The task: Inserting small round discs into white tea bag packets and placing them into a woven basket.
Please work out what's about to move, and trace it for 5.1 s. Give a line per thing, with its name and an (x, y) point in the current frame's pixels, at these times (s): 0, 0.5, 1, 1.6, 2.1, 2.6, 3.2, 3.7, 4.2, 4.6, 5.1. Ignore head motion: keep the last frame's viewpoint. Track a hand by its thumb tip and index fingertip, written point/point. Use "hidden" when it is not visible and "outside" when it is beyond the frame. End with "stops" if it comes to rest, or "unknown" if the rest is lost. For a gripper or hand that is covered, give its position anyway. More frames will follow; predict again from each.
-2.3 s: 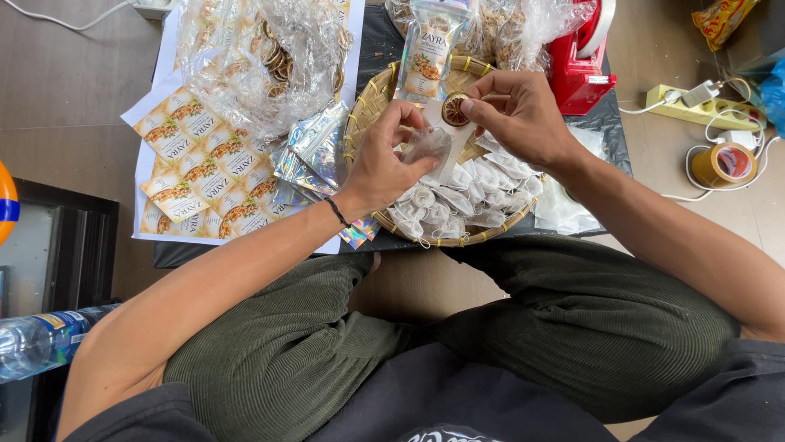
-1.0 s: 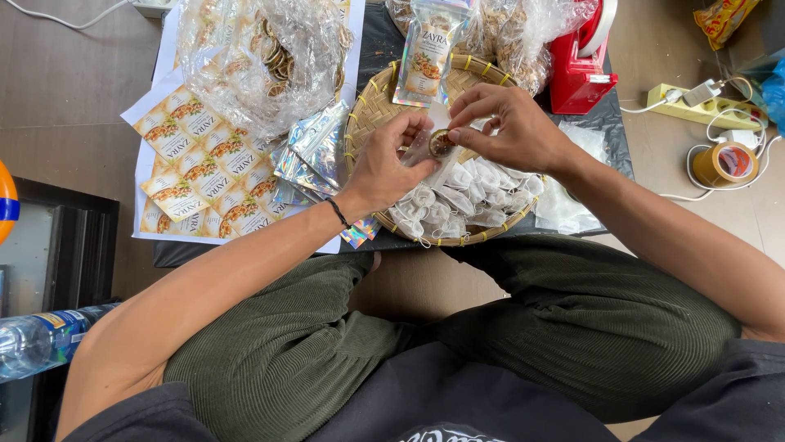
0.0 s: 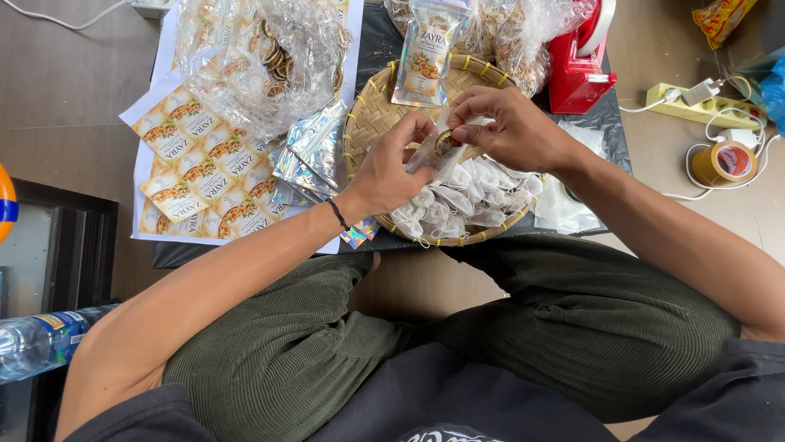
left hand: (428, 161)/(432, 132) (429, 162)/(433, 129) (431, 161)/(431, 126) (436, 158)/(433, 127) (438, 140)/(434, 127) (430, 132)/(438, 127) (429, 131)/(435, 128) (430, 132)/(439, 127) (431, 132)/(437, 128) (426, 133)/(433, 127) (424, 131)/(431, 124)
right hand: (453, 129)/(452, 135) (448, 137)/(448, 133) (443, 151)/(444, 143) (444, 153)/(443, 146) (442, 157)/(436, 148) (443, 149)/(438, 134) (446, 139)/(455, 95) (446, 135)/(452, 131) (448, 135)/(451, 121) (450, 131)/(445, 118) (452, 130)/(445, 118)

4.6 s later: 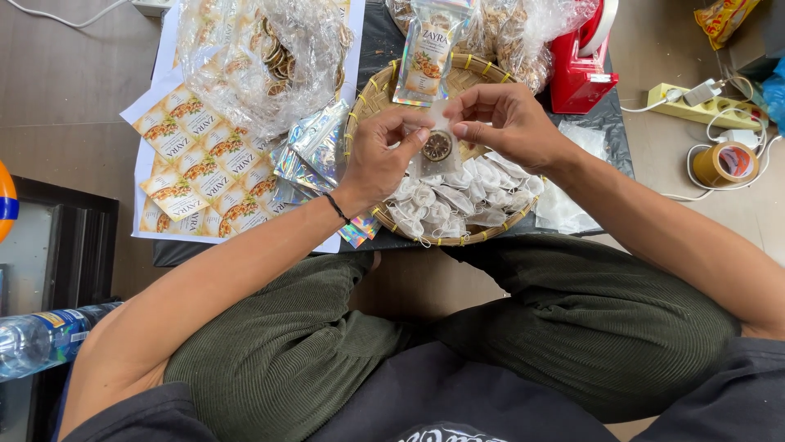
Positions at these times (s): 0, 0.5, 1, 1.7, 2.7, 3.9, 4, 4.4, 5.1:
left hand: (426, 133)/(433, 127) (424, 130)/(432, 124) (427, 129)/(437, 114) (428, 132)/(436, 124) (409, 138)/(428, 134) (424, 133)/(426, 111) (424, 134)/(421, 109) (434, 142)/(435, 124) (431, 141)/(430, 129)
right hand: (450, 131)/(446, 118) (452, 130)/(445, 118) (447, 131)/(446, 123) (452, 125)/(448, 120) (466, 124)/(451, 132) (451, 140)/(453, 130) (452, 140)/(454, 133) (456, 136)/(463, 130) (594, 17)/(592, 23)

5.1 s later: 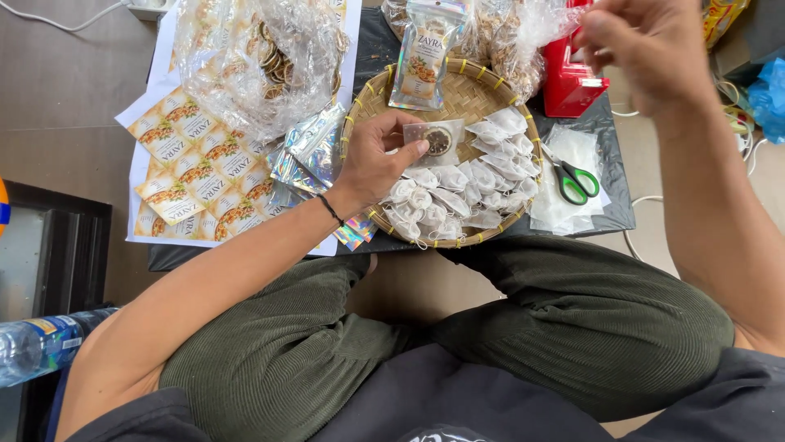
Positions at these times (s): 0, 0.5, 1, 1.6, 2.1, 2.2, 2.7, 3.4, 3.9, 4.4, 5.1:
right hand: (583, 23)/(582, 29) (602, 60)/(599, 71) (592, 69)/(592, 73) (606, 62)/(614, 65) (618, 69)/(613, 80) (615, 72)/(613, 81) (609, 70)/(602, 90) (597, 89)/(595, 101) (593, 93)/(591, 102) (601, 80)/(595, 102) (591, 88)/(588, 104)

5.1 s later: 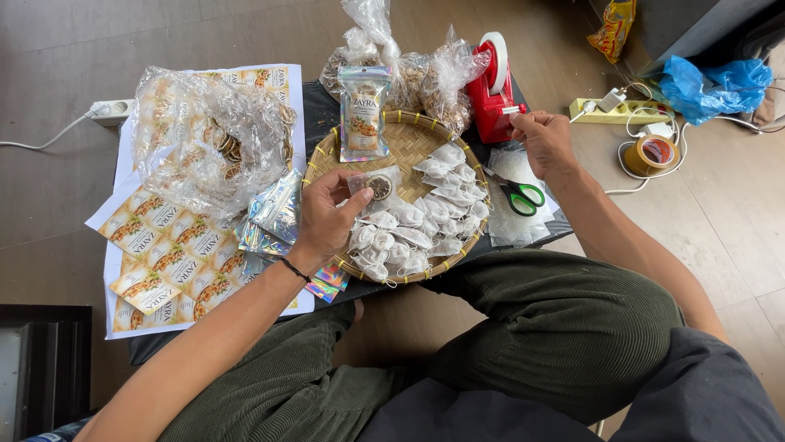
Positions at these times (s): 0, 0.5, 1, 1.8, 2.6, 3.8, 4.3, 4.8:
left hand: (370, 189)/(367, 178) (371, 189)/(368, 178) (370, 188)/(366, 176) (366, 188)/(350, 175) (367, 193)/(354, 174) (369, 189)/(372, 195) (360, 185)/(365, 192) (362, 186)/(365, 193)
right hand: (507, 118)/(508, 131) (505, 121)/(506, 131) (512, 119)/(514, 131) (382, 196)/(389, 193) (387, 203)/(390, 204) (389, 204)/(392, 209) (393, 201)/(400, 205) (393, 201)/(398, 206)

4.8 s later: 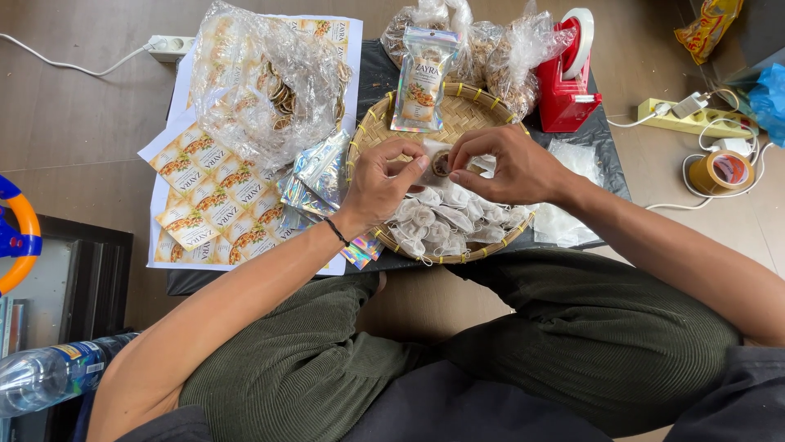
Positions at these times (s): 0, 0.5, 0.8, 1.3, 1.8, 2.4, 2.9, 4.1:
right hand: (455, 177)/(459, 183) (454, 179)/(457, 185) (455, 177)/(458, 184) (457, 174)/(454, 179) (461, 168)/(454, 171) (461, 167)/(457, 169) (460, 165)/(458, 166) (458, 157)/(453, 158)

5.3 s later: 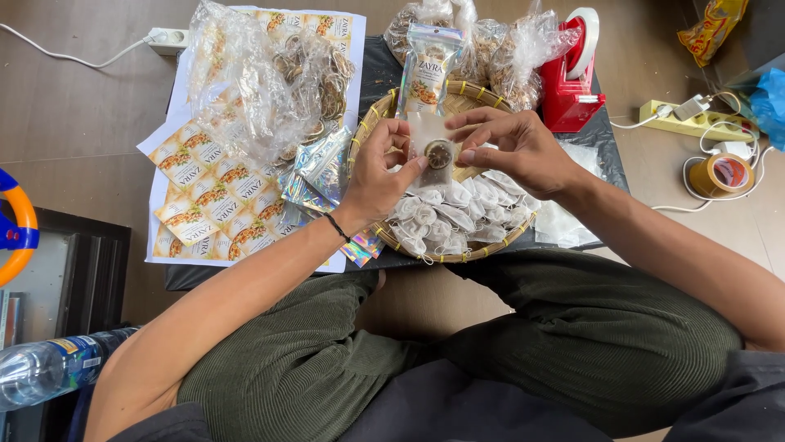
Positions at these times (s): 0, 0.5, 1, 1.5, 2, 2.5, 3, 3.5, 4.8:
translucent packet with tea bag: (433, 151) (430, 155) (432, 155) (434, 161) (432, 164) (435, 165) (439, 168) stops
left hand: (424, 155)/(413, 131) (425, 147)/(424, 146) (425, 148)/(425, 139) (430, 157)/(431, 142) (425, 150)/(425, 144) (425, 150)/(427, 141) stops
right hand: (460, 160)/(459, 158) (463, 156)/(465, 157) (456, 184)/(460, 188) (456, 184)/(462, 189) (461, 182)/(465, 188) (460, 170)/(462, 178) (469, 165)/(468, 173) (467, 165)/(470, 172) (462, 164)/(464, 171)

